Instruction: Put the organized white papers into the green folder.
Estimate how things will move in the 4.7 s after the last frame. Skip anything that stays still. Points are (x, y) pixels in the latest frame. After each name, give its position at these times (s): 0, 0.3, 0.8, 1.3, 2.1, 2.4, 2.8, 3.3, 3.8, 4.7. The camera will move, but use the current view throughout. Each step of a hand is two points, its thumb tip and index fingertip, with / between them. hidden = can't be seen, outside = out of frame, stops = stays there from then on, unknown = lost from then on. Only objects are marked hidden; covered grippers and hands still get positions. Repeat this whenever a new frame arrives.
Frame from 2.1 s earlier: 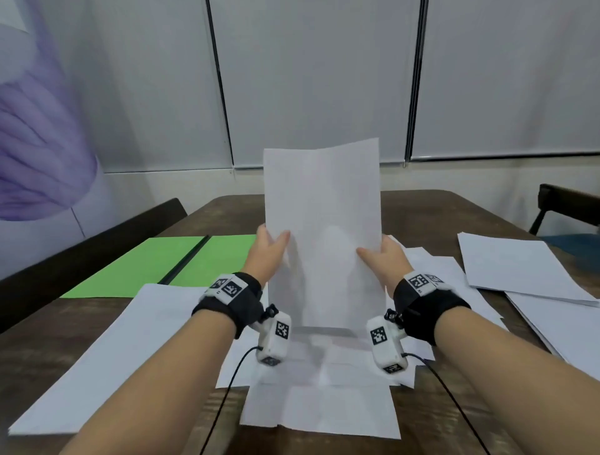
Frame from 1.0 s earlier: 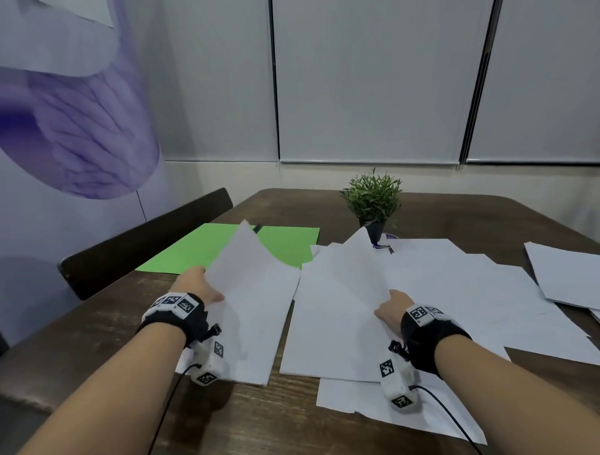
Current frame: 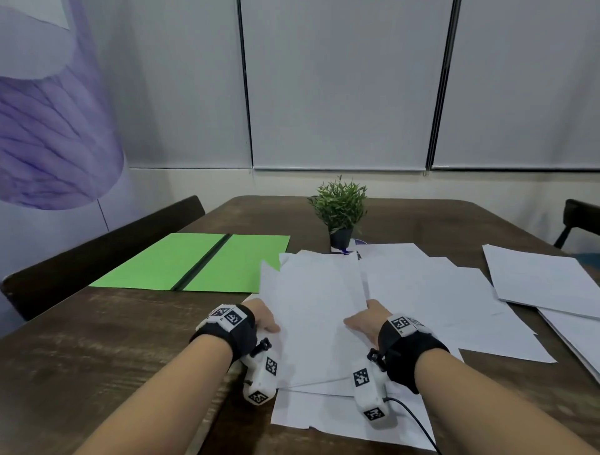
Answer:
stack of white papers: (316, 319) (309, 287) (313, 239) (306, 241) (225, 309) (187, 347) (213, 330) stops
left hand: (282, 307)/(265, 301) (289, 284)/(262, 290) (280, 219)/(251, 201) (265, 216)/(246, 203) (181, 291)/(179, 291) (148, 327)/(148, 330) (232, 279)/(223, 286) (367, 304)/(326, 293) (358, 306)/(321, 285) (338, 302)/(327, 301)
right hand: (347, 322)/(363, 309) (352, 298)/(350, 275) (342, 245)/(354, 223) (339, 252)/(351, 232) (258, 309)/(259, 310) (221, 344)/(233, 347) (322, 285)/(338, 299) (423, 320)/(464, 320) (443, 332)/(463, 303) (439, 304)/(467, 317)

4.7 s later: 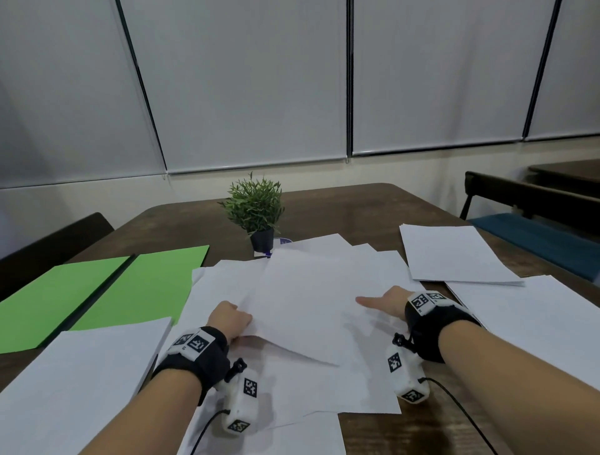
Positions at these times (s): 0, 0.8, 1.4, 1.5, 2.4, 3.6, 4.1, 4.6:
bundle of white paper sheets: (314, 305) (325, 324) (311, 318) (313, 315) (321, 316) (320, 330) (323, 321) (322, 309)
left hand: (252, 319)/(243, 318) (262, 332)/(250, 338) (220, 299)/(216, 299) (202, 275)/(200, 276) (250, 311)/(244, 307) (238, 315)/(231, 314) (182, 232)/(185, 240) (259, 280)/(250, 276)
right hand: (354, 299)/(384, 305) (380, 315)/(395, 312) (382, 311)/(387, 313) (383, 305)/(389, 313) (373, 276)/(382, 305) (388, 328)/(384, 322) (389, 322)/(382, 324) (379, 269)/(386, 296)

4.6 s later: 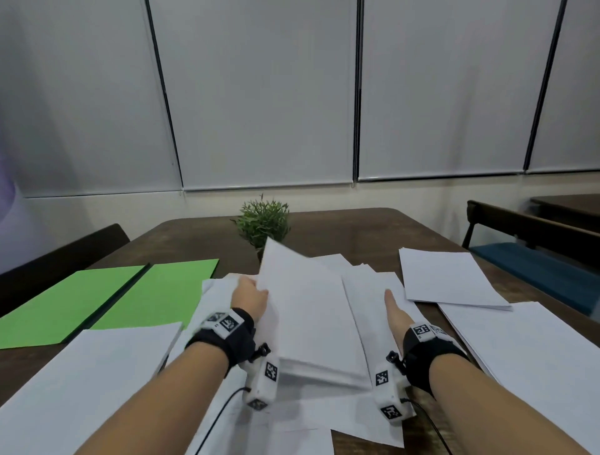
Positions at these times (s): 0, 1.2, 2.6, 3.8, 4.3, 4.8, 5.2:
bundle of white paper sheets: (319, 319) (287, 235) (333, 298) (341, 344) (343, 333) (339, 332) (338, 335)
left hand: (264, 291)/(256, 287) (251, 211)/(230, 207) (268, 320)/(244, 320) (243, 328)/(231, 328) (202, 251)/(201, 256) (304, 332)/(299, 338) (253, 348)/(220, 343)
right hand: (374, 287)/(381, 313) (316, 247)/(331, 228) (374, 301)/(370, 297) (387, 335)/(392, 328) (387, 332)/(393, 330) (371, 310)/(388, 324) (369, 335)/(383, 333)

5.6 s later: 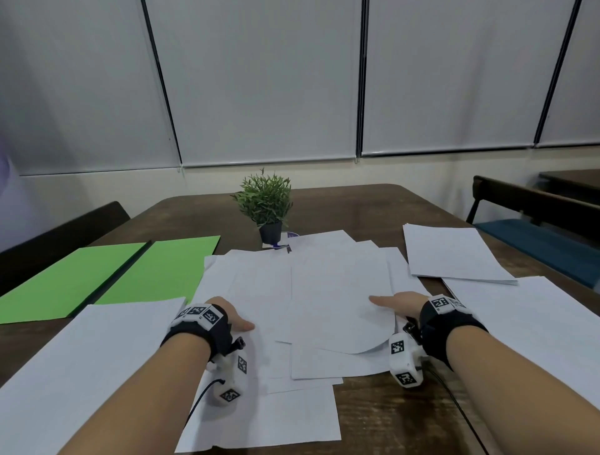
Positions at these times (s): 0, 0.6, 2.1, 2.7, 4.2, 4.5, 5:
left hand: (253, 319)/(225, 316) (220, 251)/(214, 250) (263, 319)/(233, 321) (244, 308)/(215, 309) (265, 269)/(264, 263) (323, 318)/(307, 333) (239, 323)/(208, 327)
right hand: (371, 301)/(383, 307) (379, 322)/(389, 309) (381, 312)/(387, 312) (380, 311)/(388, 310) unknown

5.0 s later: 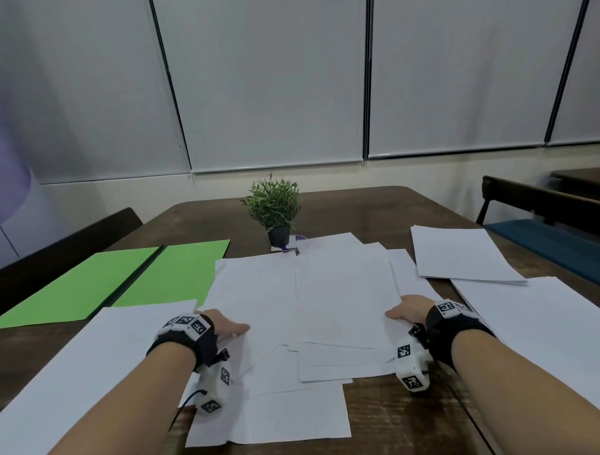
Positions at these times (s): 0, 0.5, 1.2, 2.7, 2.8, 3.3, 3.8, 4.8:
bundle of white paper sheets: (345, 308) (346, 306) (345, 308) (347, 311) (348, 312) (343, 299) (344, 296) (298, 248)
left hand: (250, 324)/(220, 328) (252, 302)/(227, 308) (236, 316)/(215, 312) (232, 186)/(231, 187) (248, 189)/(244, 190) (287, 291)/(279, 301) (300, 287)/(277, 304) (259, 227)/(240, 191)
right hand: (386, 311)/(397, 307) (386, 313)/(396, 311) (387, 313)/(397, 311) (386, 310)/(396, 308) (387, 311)/(398, 308) (405, 275)/(393, 292) (389, 306)/(386, 289) (342, 239)/(343, 222)

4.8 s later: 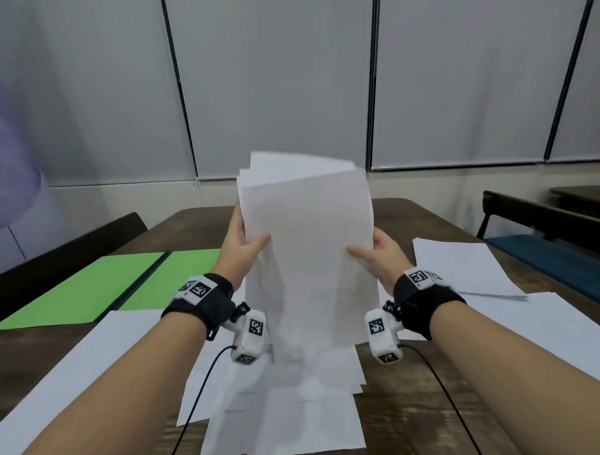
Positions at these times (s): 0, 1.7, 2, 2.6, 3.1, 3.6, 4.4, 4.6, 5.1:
bundle of white paper sheets: (307, 258) (246, 296) (173, 352) (155, 374) (150, 374) (98, 381) stops
left hand: (268, 236)/(251, 201) (189, 299)/(188, 301) (86, 352)/(86, 352) unknown
right hand: (348, 250)/(350, 234) (260, 291)/(258, 283) (164, 354)/(185, 354) (152, 368)/(165, 364) (143, 372)/(157, 366) (290, 302)/(313, 295) (335, 322)/(349, 315) (340, 331)/(350, 312) (339, 309)/(346, 306)

